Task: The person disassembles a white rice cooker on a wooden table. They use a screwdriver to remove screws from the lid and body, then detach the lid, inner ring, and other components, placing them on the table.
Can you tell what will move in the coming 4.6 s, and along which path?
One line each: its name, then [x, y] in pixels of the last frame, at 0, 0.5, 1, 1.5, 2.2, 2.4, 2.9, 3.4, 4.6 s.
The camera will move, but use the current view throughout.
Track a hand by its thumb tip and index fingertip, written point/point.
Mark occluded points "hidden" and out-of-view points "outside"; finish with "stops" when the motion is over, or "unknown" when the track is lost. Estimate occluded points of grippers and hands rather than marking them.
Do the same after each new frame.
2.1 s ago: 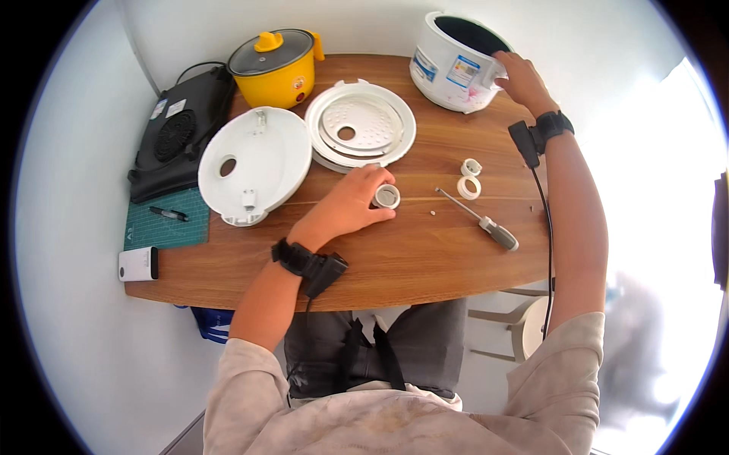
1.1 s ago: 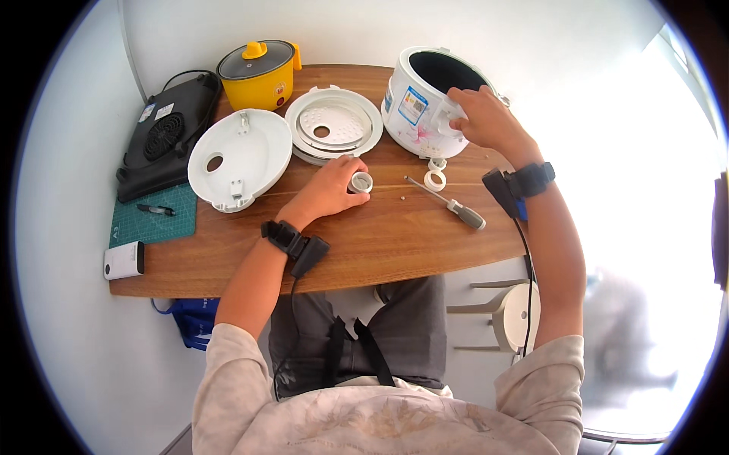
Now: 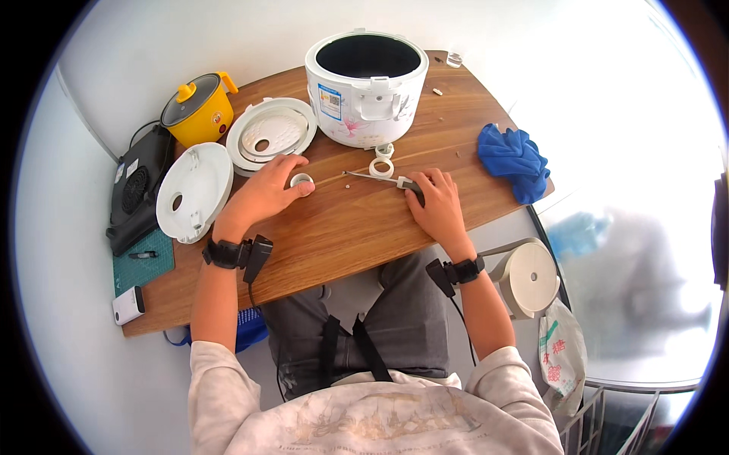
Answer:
gray-handled screwdriver: [398, 182] [398, 181] [405, 178] [413, 172] [397, 188] [403, 188] [399, 201] [401, 205] [407, 199]
left hand: [311, 183]/[303, 161] [376, 66]/[367, 71] [401, 84]/[368, 96] [407, 86]/[375, 91] [412, 89]/[380, 92] [414, 90]/[380, 92] [403, 67]/[390, 70] [347, 184]/[352, 174] [380, 73]/[370, 69]
right hand: [410, 192]/[411, 177] [409, 192]/[411, 180] [414, 191]/[418, 176] [416, 189]/[423, 175] [414, 205]/[408, 187] [422, 206]/[412, 188] [411, 216]/[413, 201] [409, 219]/[413, 205] [412, 213]/[418, 202]

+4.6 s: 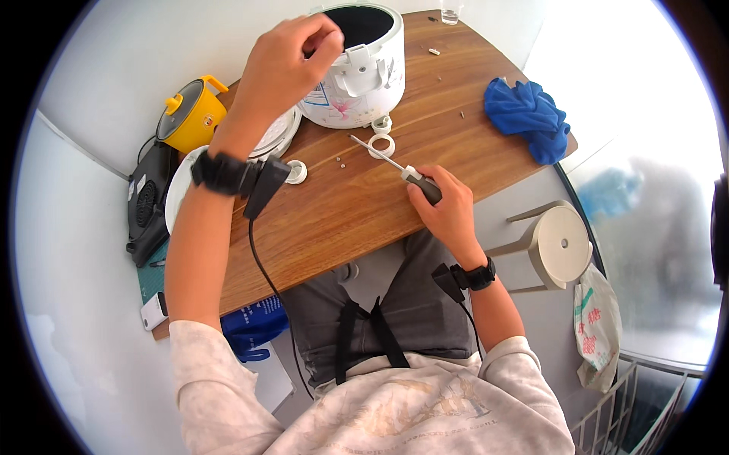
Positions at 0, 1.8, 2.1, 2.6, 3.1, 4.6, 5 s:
gray-handled screwdriver: [406, 172] [407, 135] [406, 140] [403, 147] [399, 148] [393, 152] [392, 153]
left hand: [342, 41]/[335, 40] [383, 56]/[374, 66] [386, 55]/[373, 62] [393, 51]/[371, 52] [391, 44]/[372, 55] [392, 43]/[372, 63] [394, 42]/[376, 63]
right hand: [414, 186]/[420, 173] [410, 153]/[421, 128] [416, 152]/[415, 137] [408, 162]/[407, 141] [409, 162]/[403, 143] [397, 164]/[394, 144] [396, 166]/[393, 146]

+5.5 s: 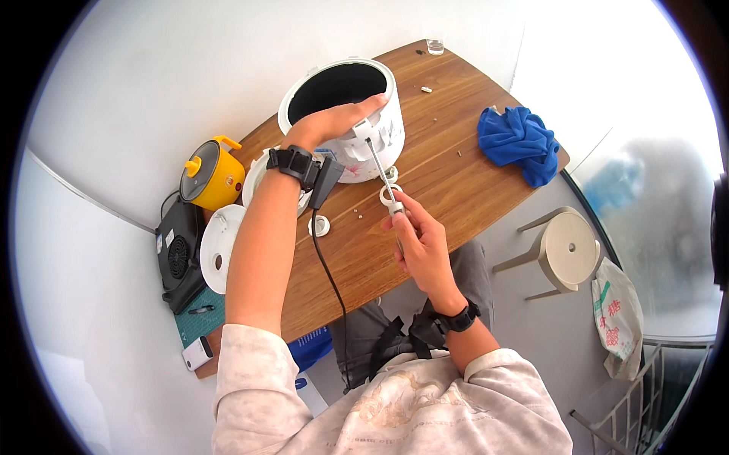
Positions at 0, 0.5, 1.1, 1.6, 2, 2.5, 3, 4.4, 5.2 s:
gray-handled screwdriver: [395, 205] [404, 197] [424, 170] [426, 164] [428, 194] [404, 202] [401, 203] [387, 203] [427, 171]
right hand: [395, 215]/[390, 196] [405, 209]/[405, 180] [440, 199]/[421, 163] [445, 185]/[422, 162] [432, 206]/[428, 178] [420, 201]/[393, 213] [416, 204]/[388, 215] [402, 203]/[378, 212] [436, 185]/[433, 170]

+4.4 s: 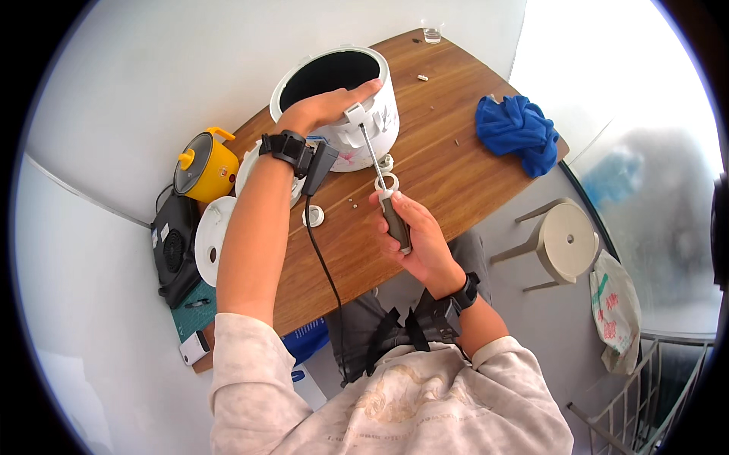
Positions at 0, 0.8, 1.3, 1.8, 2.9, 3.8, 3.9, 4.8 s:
gray-handled screwdriver: [384, 191] [425, 158] [419, 192] [401, 187] [390, 190] [376, 185] [375, 184] [419, 166]
right hand: [399, 191]/[374, 200] [434, 172]/[431, 157] [418, 197]/[414, 187] [417, 185]/[388, 195] [406, 189]/[380, 200] [391, 184]/[368, 195] [390, 185]/[364, 193] [416, 171]/[417, 166]

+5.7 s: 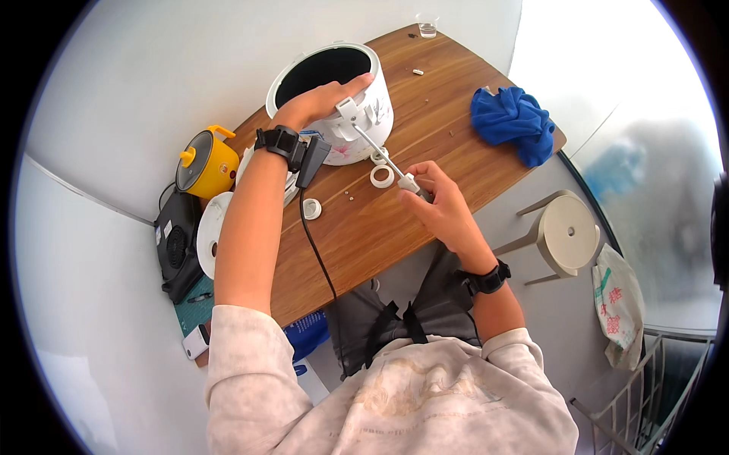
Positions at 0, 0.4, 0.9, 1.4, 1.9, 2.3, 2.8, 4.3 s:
gray-handled screwdriver: [404, 179] [395, 178] [388, 179] [389, 180] [391, 177] [406, 158] [414, 171] [384, 178]
right hand: [401, 189]/[404, 176] [405, 181]/[385, 185] [400, 179]/[377, 183] [397, 179]/[379, 185] [390, 184]/[387, 174] [412, 180]/[408, 153] [409, 180]/[408, 160] [389, 178]/[372, 180]

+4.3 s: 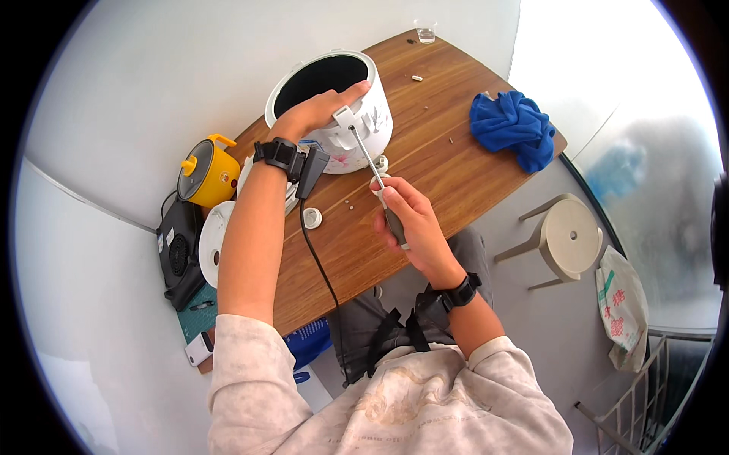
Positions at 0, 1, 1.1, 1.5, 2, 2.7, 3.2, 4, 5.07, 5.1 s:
gray-handled screwdriver: [382, 188] [391, 187] [388, 189] [385, 189] [382, 191] [378, 189] [396, 168] [380, 192] stops
right hand: [387, 188]/[370, 190] [393, 185]/[379, 189] [391, 185]/[375, 191] [389, 186]/[374, 193] [390, 186]/[369, 196] [378, 190]/[365, 195] [406, 194]/[399, 164] [384, 192]/[367, 194] [390, 188]/[365, 198] [390, 188]/[365, 198]

